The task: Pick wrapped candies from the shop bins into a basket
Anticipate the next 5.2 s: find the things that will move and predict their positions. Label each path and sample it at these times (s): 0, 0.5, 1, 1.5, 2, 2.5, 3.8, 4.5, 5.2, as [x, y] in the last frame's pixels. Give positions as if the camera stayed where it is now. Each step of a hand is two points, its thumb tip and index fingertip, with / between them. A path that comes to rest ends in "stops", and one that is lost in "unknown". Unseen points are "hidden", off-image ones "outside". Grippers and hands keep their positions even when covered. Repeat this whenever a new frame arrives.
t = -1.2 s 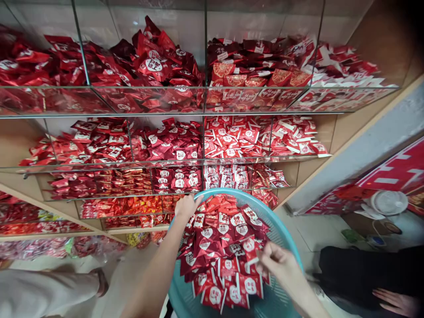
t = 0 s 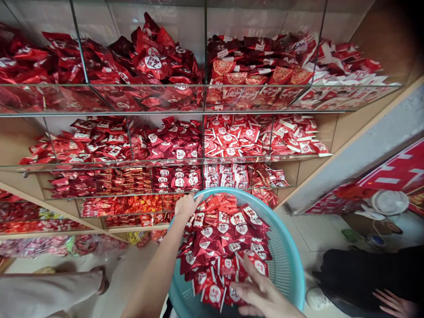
teal plastic basket: [236, 261] [234, 258] [233, 252] [234, 251] [235, 250] [234, 256] [234, 251] [232, 246] [232, 246]
red candy packet with white ends: hidden hidden hidden [210, 143] [210, 144] [221, 143] hidden hidden hidden
right hand: [241, 283]/[242, 254] [251, 257]/[241, 246] [230, 157]/[229, 158] [208, 140]/[207, 138] [210, 152]/[205, 137] [220, 140]/[221, 145] [234, 198]/[234, 202] [218, 147]/[216, 137] [228, 142]/[240, 147]

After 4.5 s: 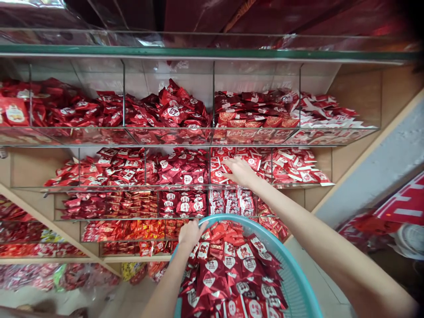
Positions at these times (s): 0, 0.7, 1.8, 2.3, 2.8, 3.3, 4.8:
teal plastic basket: [241, 285] [241, 286] [244, 303] [243, 299] [242, 285] [243, 282] [247, 305]
red candy packet with white ends: hidden [238, 173] [238, 201] [236, 312] hidden hidden hidden
red candy packet with white ends: hidden hidden hidden hidden hidden [235, 172] [231, 317]
right hand: [224, 174]/[222, 165] [234, 170]/[245, 174] [239, 209]/[244, 208] outside outside/[243, 314] [235, 176]/[233, 174] outside

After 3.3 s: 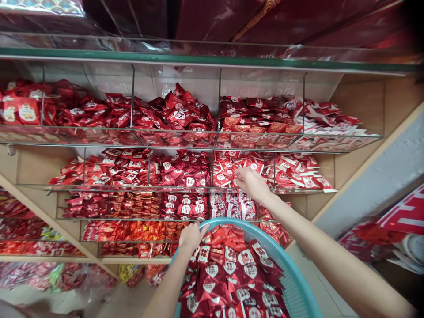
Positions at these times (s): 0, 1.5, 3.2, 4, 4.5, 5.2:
teal plastic basket: [244, 288] [247, 312] [248, 311] [242, 291] [243, 288] [245, 300]
red candy packet with white ends: [237, 176] outside hidden hidden hidden hidden
red candy packet with white ends: hidden hidden hidden hidden [225, 175] [239, 210]
right hand: [238, 180]/[236, 178] outside unknown

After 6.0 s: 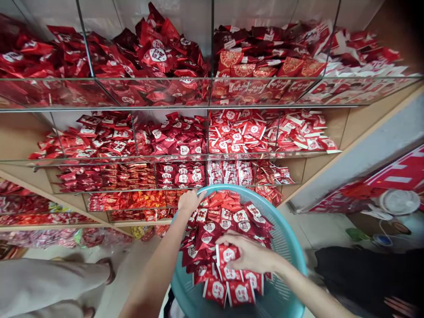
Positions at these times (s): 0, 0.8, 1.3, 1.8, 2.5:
red candy packet with white ends: [228, 255] [218, 257] [220, 272] [220, 264] [217, 266]
right hand: [231, 266]/[219, 246] [225, 253]/[233, 255] [225, 263]/[236, 268] [227, 254]/[237, 261] [254, 238]/[257, 238]

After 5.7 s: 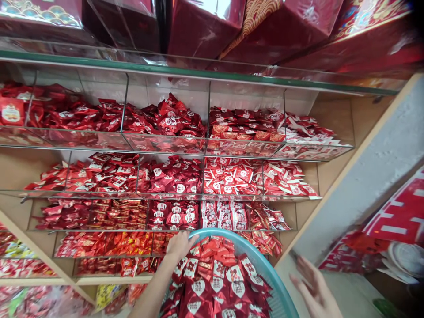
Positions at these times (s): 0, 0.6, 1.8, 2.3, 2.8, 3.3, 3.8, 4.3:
teal plastic basket: [226, 293] [222, 287] outside outside [229, 312] [230, 300] [232, 311] outside
red candy packet with white ends: hidden [232, 169] [216, 304] hidden hidden hidden hidden hidden
right hand: [293, 277]/[298, 258] [233, 173]/[229, 170] [235, 309]/[227, 312] outside outside [245, 195]/[241, 178] stops

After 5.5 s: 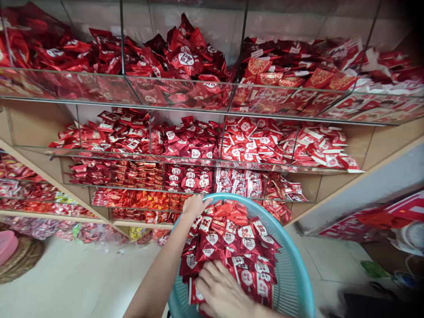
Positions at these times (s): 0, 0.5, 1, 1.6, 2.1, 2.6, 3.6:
teal plastic basket: [240, 268] [237, 254] [236, 249] [238, 256] [238, 271] [238, 271] [237, 255]
red candy packet with white ends: hidden hidden hidden [247, 149] [252, 186] [246, 273] hidden
right hand: [200, 313]/[199, 289] [253, 175]/[254, 172] [238, 146]/[249, 142] [240, 148]/[253, 140] [256, 194]/[259, 190] [257, 281]/[251, 271] [267, 172]/[262, 170]

